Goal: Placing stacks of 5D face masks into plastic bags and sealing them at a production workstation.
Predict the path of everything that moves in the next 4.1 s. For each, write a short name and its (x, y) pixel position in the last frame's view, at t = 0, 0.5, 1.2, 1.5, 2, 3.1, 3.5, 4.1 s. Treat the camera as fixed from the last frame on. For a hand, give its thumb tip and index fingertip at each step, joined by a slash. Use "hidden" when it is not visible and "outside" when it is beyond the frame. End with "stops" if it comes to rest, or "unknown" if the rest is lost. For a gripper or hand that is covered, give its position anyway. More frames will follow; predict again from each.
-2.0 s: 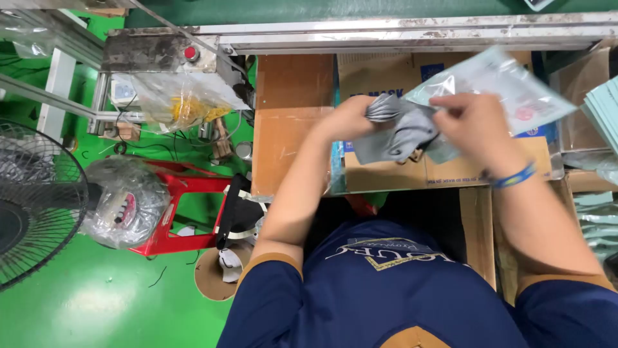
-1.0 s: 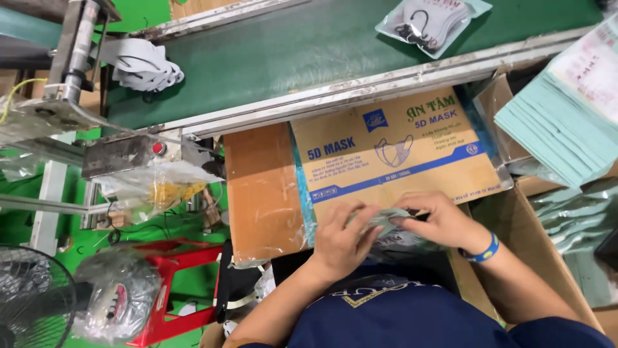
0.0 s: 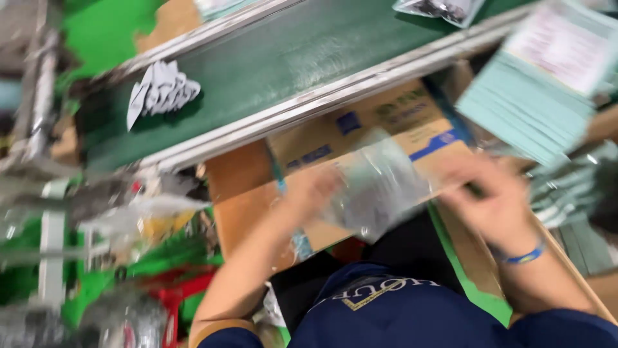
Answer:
stack of grey masks: (372, 201) (351, 42) stops
teal zip bag: (377, 184) (346, 50) stops
bundle of teal zip bags: hidden (543, 72) (439, 70) (357, 192) (338, 195) (297, 230) (355, 169) (366, 150)
left hand: (332, 186)/(338, 181) (425, 124)/(416, 90) (409, 108)/(402, 83) (373, 197)/(375, 181) (316, 177)/(313, 172) (257, 230)/(260, 226) (133, 184)/(125, 189) (344, 187)/(318, 166)
right hand: (446, 185)/(448, 170) (555, 99)/(566, 111) (486, 120)/(473, 112) (385, 175)/(372, 156) (342, 190)/(334, 182) (356, 225)/(333, 214) (367, 152)/(357, 142) (382, 135)/(383, 130)

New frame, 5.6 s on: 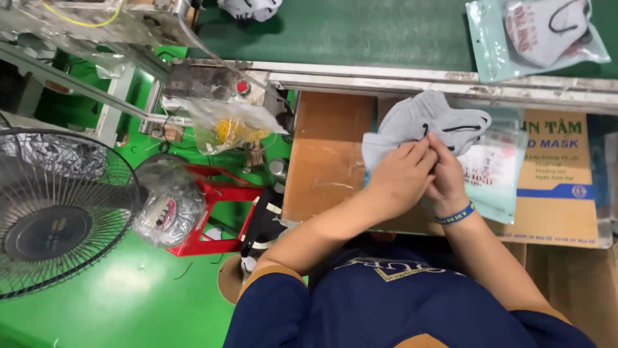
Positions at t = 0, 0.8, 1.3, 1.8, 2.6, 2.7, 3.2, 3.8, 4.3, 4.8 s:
stack of grey masks: (430, 126) (390, 151) (367, 169) (360, 159) (385, 132) (384, 147) (423, 218) (432, 236) (434, 236) (434, 213)
left hand: (426, 168)/(431, 143) (377, 163)/(363, 117) (374, 177)/(364, 146) (364, 167)/(357, 144) (367, 183)/(356, 126) (374, 176)/(371, 149) (397, 225)/(406, 209) (422, 225)/(421, 218) (428, 226)/(429, 220) (414, 210)/(427, 199)
right hand: (436, 136)/(420, 135) (397, 179)/(397, 154) (382, 178)/(377, 153) (380, 175)/(380, 130) (379, 171)/(374, 149) (383, 185)/(380, 160) (449, 203)/(445, 180) (456, 180)/(458, 172) (445, 181)/(446, 172) (468, 158)/(451, 152)

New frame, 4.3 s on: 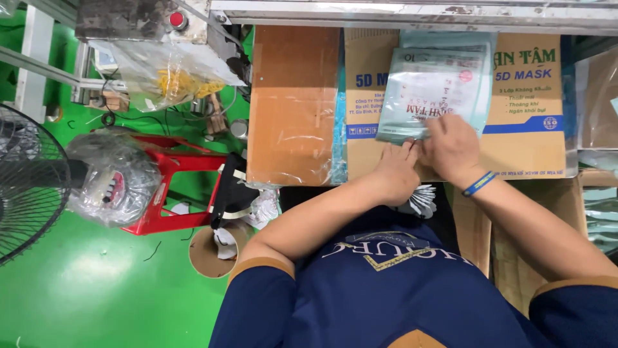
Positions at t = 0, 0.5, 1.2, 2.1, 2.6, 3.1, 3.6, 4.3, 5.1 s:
stack of grey masks: (417, 200) (418, 178) (413, 135) (408, 202) (441, 224) outside outside outside hidden
teal zip bag: (435, 95) (435, 106) (408, 136) (413, 190) (435, 213) outside outside outside hidden
stack of grey masks: hidden hidden hidden hidden outside outside outside (360, 133) (340, 141)
left hand: (409, 188)/(410, 181) (395, 173)/(408, 160) (386, 149)/(398, 141) (395, 188)/(395, 176) (393, 196)/(391, 188) outside outside (342, 108)/(313, 54) (334, 136)/(350, 127)
right hand: (425, 139)/(426, 129) (451, 111)/(434, 105) (377, 185)/(374, 151) (426, 179)/(419, 173) (452, 190)/(443, 178) unknown

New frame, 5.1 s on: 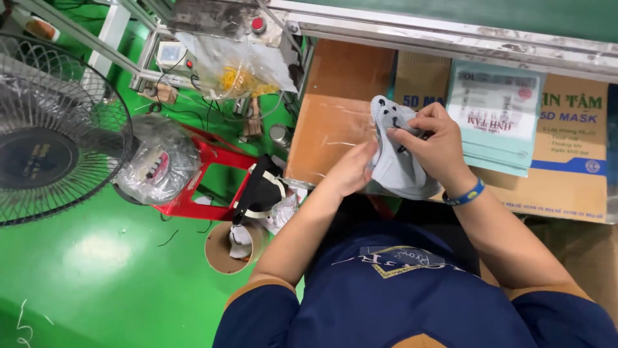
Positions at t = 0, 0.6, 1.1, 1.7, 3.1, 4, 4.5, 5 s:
stack of grey masks: (401, 150) (368, 146) (380, 166) (358, 172) (429, 138) (437, 217) (513, 123) outside
teal zip bag: (494, 114) (494, 114) (494, 114) (494, 110) (468, 129) (441, 201) (532, 93) outside
left hand: (382, 150)/(396, 145) (371, 172)/(361, 130) (369, 165)/(366, 139) (352, 158)/(363, 149) (414, 146)/(417, 133) (440, 182)/(439, 164) (498, 72)/(492, 72) outside
right hand: (393, 137)/(402, 132) (376, 173)/(381, 135) (388, 155)/(388, 142) (454, 164)/(451, 147) (424, 162)/(433, 130) (456, 186)/(454, 180) unknown

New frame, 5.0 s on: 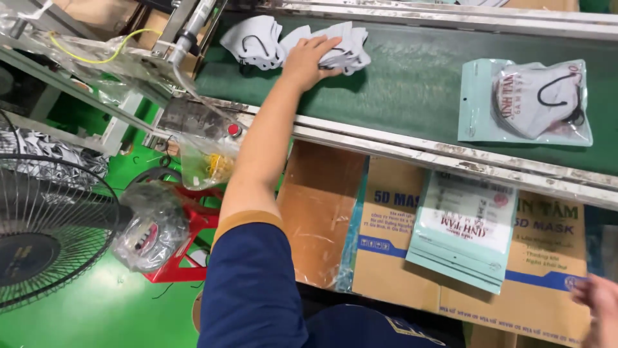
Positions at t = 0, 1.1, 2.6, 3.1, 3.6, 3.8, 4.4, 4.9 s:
stack of grey masks: (333, 48) (387, 231) (357, 241) (373, 248) (323, 211) (398, 275) (438, 297) (408, 235)
teal zip bag: (464, 224) (464, 224) (464, 224) (464, 224) (464, 224) (472, 235) (476, 237) (489, 235)
left hand: (336, 77)/(338, 39) (363, 239)/(371, 200) (346, 252)/(344, 219) (350, 263)/(352, 231) (324, 224)/(322, 218) (370, 274)/(395, 242) (424, 290)/(445, 264) (397, 236)/(411, 218)
right hand: (602, 288)/(590, 283) (401, 252)/(405, 238) (373, 260)/(367, 233) (367, 265)/(362, 247) (474, 261)/(471, 244) (472, 262)/(470, 249) (464, 236)/(452, 230) (447, 239)/(450, 220)

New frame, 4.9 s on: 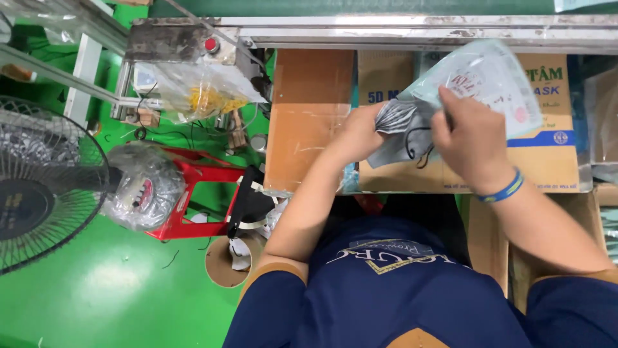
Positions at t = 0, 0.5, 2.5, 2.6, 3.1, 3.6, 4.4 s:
stack of grey masks: (401, 130) (435, 127) outside stops
teal zip bag: (478, 89) (429, 127) outside stops
stack of grey masks: hidden hidden outside outside (386, 35) (358, 108) (354, 158)
left hand: (390, 129)/(402, 107) (394, 141)/(403, 135) outside outside (391, 54)/(377, 35) (361, 132)/(356, 96) (346, 161)/(337, 131)
right hand: (438, 113)/(439, 92) (391, 170)/(388, 144) outside (482, 16)/outside (371, 84)/(383, 61) (369, 118)/(365, 94) (366, 158)/(355, 141)

